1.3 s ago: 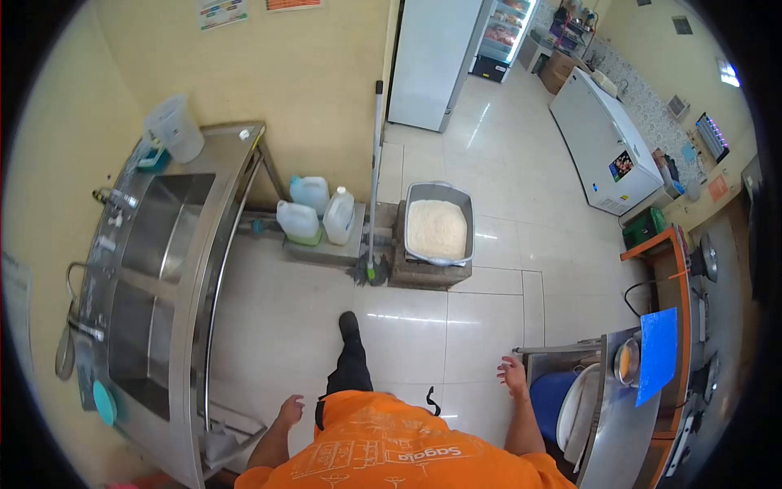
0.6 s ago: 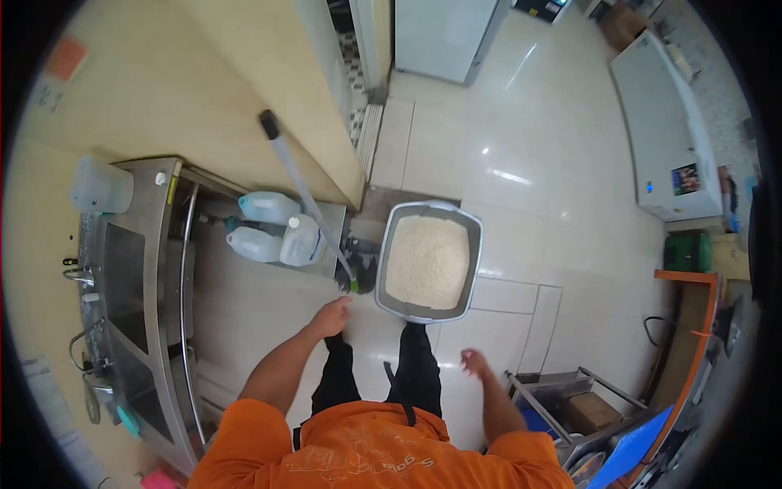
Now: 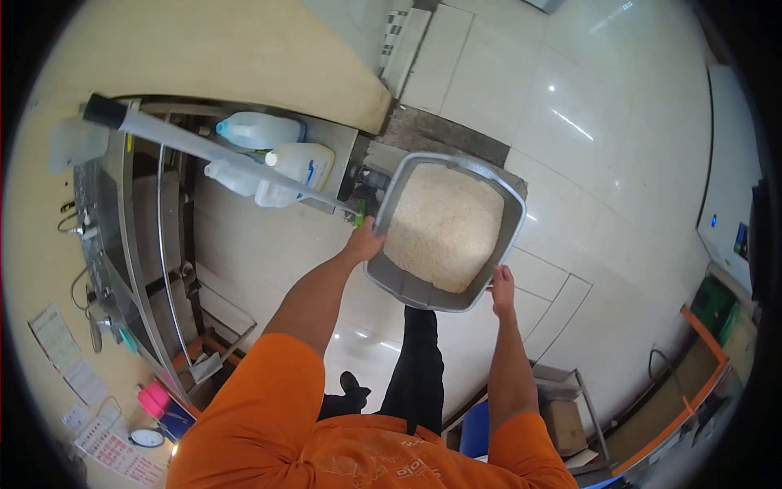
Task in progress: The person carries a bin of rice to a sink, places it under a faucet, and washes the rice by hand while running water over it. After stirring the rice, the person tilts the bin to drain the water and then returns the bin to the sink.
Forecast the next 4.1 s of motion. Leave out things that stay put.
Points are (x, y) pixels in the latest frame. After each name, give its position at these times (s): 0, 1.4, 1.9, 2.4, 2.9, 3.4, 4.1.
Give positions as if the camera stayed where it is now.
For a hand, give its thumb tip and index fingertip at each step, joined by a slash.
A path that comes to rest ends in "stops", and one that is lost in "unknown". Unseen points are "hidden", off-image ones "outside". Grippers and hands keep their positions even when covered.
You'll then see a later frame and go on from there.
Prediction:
gray plastic bin of rice: (445, 230) (399, 470) (369, 395) (190, 326) (119, 333) (102, 257) (124, 220)
left hand: (384, 236)/(373, 220) (329, 472)/(324, 459) (300, 427)/(296, 412) (194, 397)/(193, 386) (125, 365)/(125, 356) (107, 294)/(112, 291) (120, 260)/(125, 263)
right hand: (496, 265)/(491, 268) outside (477, 385)/(486, 350) (197, 240)/(198, 207) (88, 285)/(91, 284) (87, 211)/(89, 210) (127, 174)/(129, 173)

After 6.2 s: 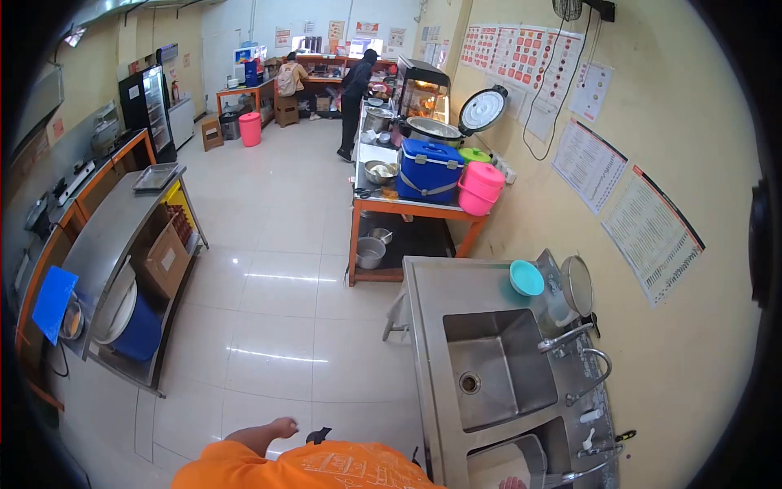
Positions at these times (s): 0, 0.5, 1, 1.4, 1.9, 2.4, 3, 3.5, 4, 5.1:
left hand: (298, 431)/(295, 426) (285, 406)/(283, 401) (315, 453)/(314, 446) (294, 444)/(296, 439) (291, 437)/(294, 432) (285, 457)/(280, 450) (309, 435)/(307, 428) (301, 432)/(304, 426) (333, 428)/(333, 421) (452, 388)/(455, 367)
right hand: (523, 480)/(517, 475) (549, 477)/(551, 473) (557, 467)/(557, 463) (489, 478)/(489, 473) (464, 485)/(459, 488) (486, 459)/(483, 456) (520, 482)/(512, 477) (564, 473)/(573, 475) (561, 476)/(575, 479) (504, 450)/(510, 446)

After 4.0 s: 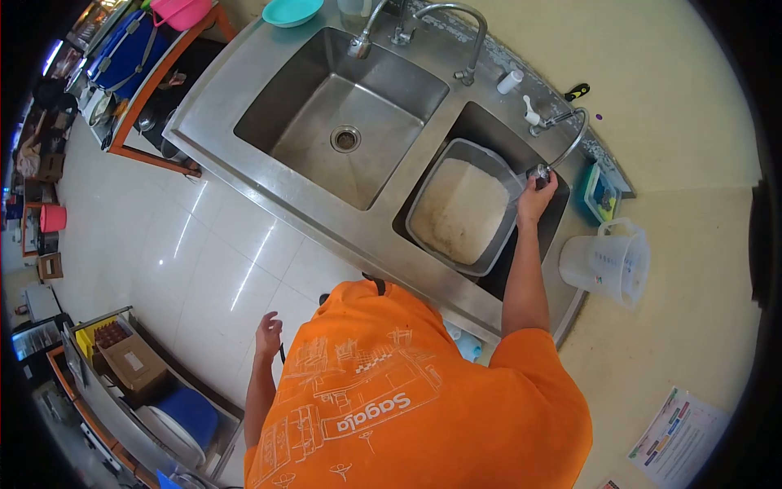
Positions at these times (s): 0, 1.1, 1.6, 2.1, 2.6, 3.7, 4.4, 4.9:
left hand: (278, 323)/(275, 314) (306, 184)/(285, 164) stops
right hand: (532, 178)/(552, 172) (448, 171)/(450, 161) (451, 205)/(464, 199) (440, 210)/(446, 196) (449, 216)/(459, 204) (444, 173)/(448, 163) (445, 203)/(451, 195) (438, 206)/(448, 202)

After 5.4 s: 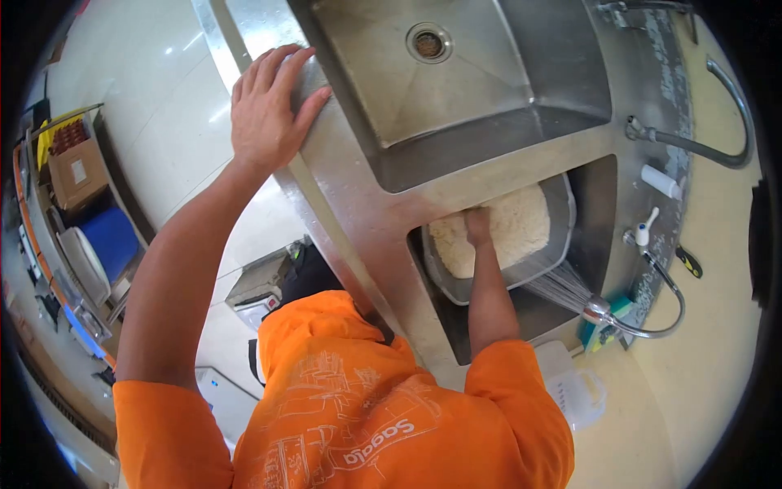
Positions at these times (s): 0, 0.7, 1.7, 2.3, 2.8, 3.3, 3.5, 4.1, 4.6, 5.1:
right hand: (457, 210)/(467, 202) (509, 207)/(506, 206) (462, 239)/(469, 221) (491, 175)/(499, 161) (470, 207)/(487, 191) (516, 184)/(528, 176) (512, 170)/(519, 160) (465, 234)/(485, 215) (466, 206)/(479, 187) (475, 187)/(491, 174)

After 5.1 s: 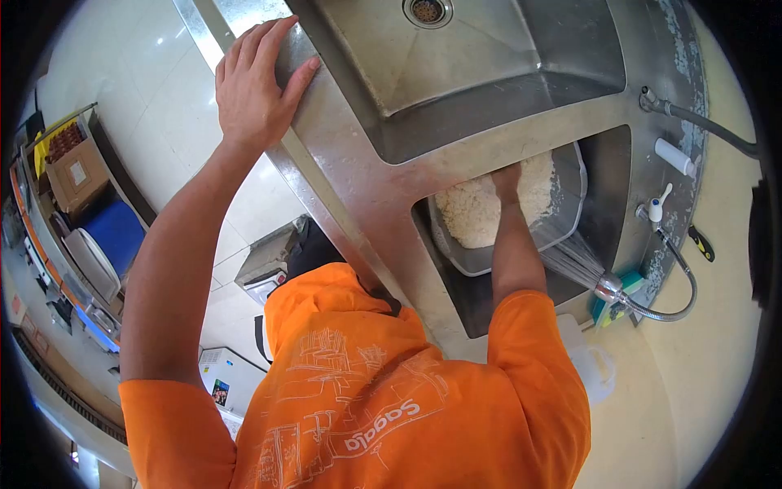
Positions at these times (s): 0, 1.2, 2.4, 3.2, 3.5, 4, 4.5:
right hand: (482, 155)/(499, 141) (466, 201)/(481, 199) (515, 158)/(525, 147) (512, 186)/(492, 182) (528, 188)/(522, 186) (516, 144)/(521, 136) (510, 190)/(494, 186)

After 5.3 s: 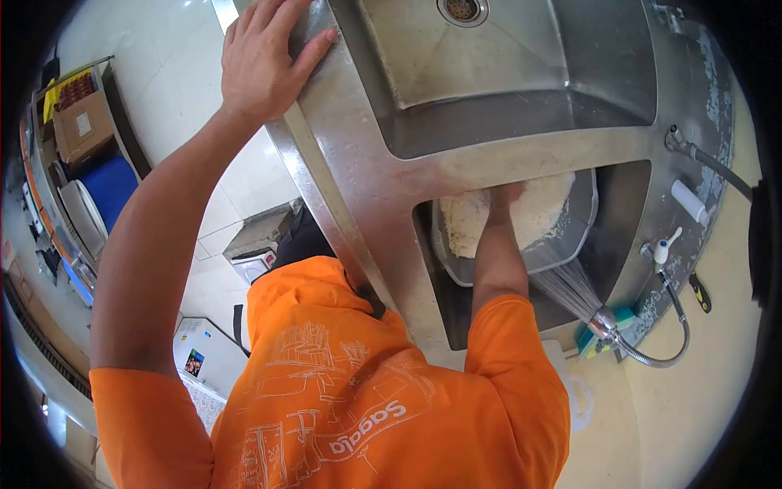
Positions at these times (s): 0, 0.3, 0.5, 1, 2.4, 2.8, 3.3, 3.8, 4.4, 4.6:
right hand: (490, 166)/(509, 162) (509, 183)/(507, 177) (531, 196)/(540, 190) (528, 181)/(515, 177) (490, 167)/(498, 161) (462, 225)/(483, 209) (477, 215)/(488, 201) (486, 223)/(490, 216) (533, 160)/(540, 151) (527, 169)/(517, 160)

